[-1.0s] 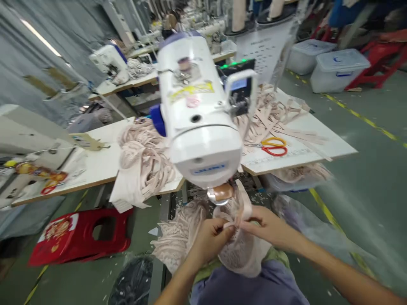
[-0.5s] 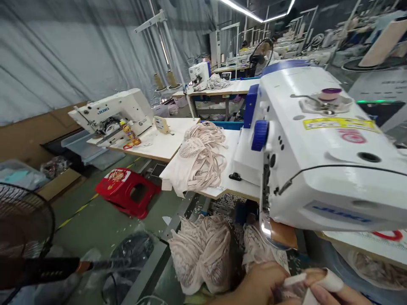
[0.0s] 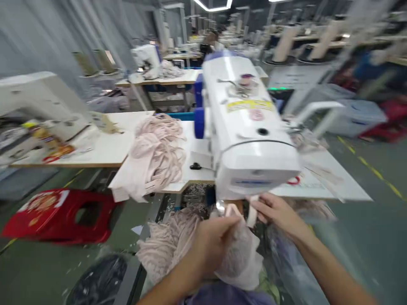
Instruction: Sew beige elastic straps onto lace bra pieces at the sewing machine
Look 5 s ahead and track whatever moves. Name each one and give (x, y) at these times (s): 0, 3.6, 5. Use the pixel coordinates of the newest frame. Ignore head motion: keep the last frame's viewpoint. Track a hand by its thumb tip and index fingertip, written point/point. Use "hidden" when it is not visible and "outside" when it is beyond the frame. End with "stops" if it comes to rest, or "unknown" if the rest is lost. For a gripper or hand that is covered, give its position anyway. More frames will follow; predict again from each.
beige lace bra piece with strap: (238, 247) (242, 242) (250, 228)
left hand: (236, 230)/(244, 225) (230, 215)/(235, 215) (243, 227)/(239, 208)

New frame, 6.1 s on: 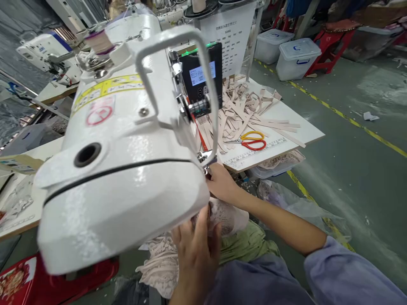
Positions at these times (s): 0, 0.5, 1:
beige lace bra piece with strap: (224, 219) (214, 223) (210, 218)
left hand: (212, 223)/(204, 205) (180, 211)/(183, 197) (175, 208)/(180, 198)
right hand: (202, 177)/(199, 178) (214, 199)/(214, 192) (210, 208)/(212, 198)

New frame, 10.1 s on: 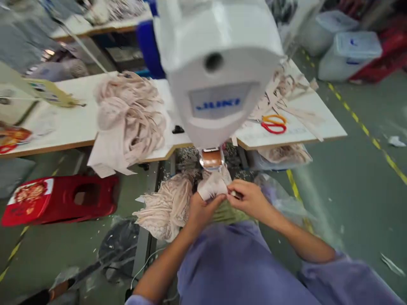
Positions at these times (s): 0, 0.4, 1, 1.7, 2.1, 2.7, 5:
beige lace bra piece with strap: (214, 184) (216, 184) (219, 183) (222, 181) (218, 184) (197, 172) hidden
left hand: (234, 201)/(234, 199) (223, 192)/(225, 190) (227, 194)/(228, 193) (231, 192)/(224, 200) (229, 185)/(222, 191) unknown
right hand: (227, 198)/(226, 191) (229, 186)/(226, 189) (232, 193)/(232, 193) (233, 193)/(232, 197) (232, 187)/(237, 193) (226, 167)/(228, 168) unknown

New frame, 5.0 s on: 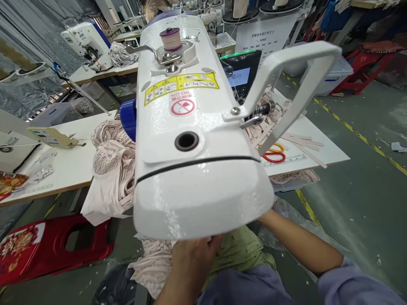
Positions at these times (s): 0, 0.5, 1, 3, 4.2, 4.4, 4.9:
beige lace bra piece with strap: hidden hidden (214, 225) (223, 231) (215, 233) (218, 234) (219, 237)
red and yellow handled scissors: (270, 153) (270, 153) (270, 153) (270, 153) (274, 224) (254, 256) (259, 257)
left hand: (213, 228)/(208, 204) (211, 227)/(207, 204) (210, 227)/(206, 206) (221, 235)/(220, 251) (209, 226)/(210, 237) (216, 228)/(215, 239) (214, 233)/(213, 241)

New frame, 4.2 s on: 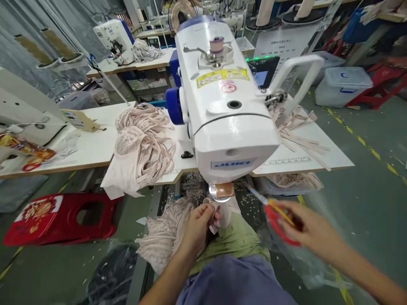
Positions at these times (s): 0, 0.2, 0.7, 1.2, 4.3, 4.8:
beige lace bra piece with strap: (221, 212) (224, 213) (223, 217) (220, 211) (209, 208) (205, 209)
red and yellow handled scissors: (275, 213) (254, 237) (259, 235) (241, 230) (284, 142) (284, 142)
left hand: (217, 205)/(216, 216) (222, 207)/(220, 219) (220, 212)/(217, 221) (220, 208)/(215, 221) (221, 214)/(218, 188) (220, 213)/(219, 188)
right hand: (279, 222)/(269, 209) (259, 247)/(251, 231) (264, 238)/(252, 228) (245, 238)/(237, 223) unknown

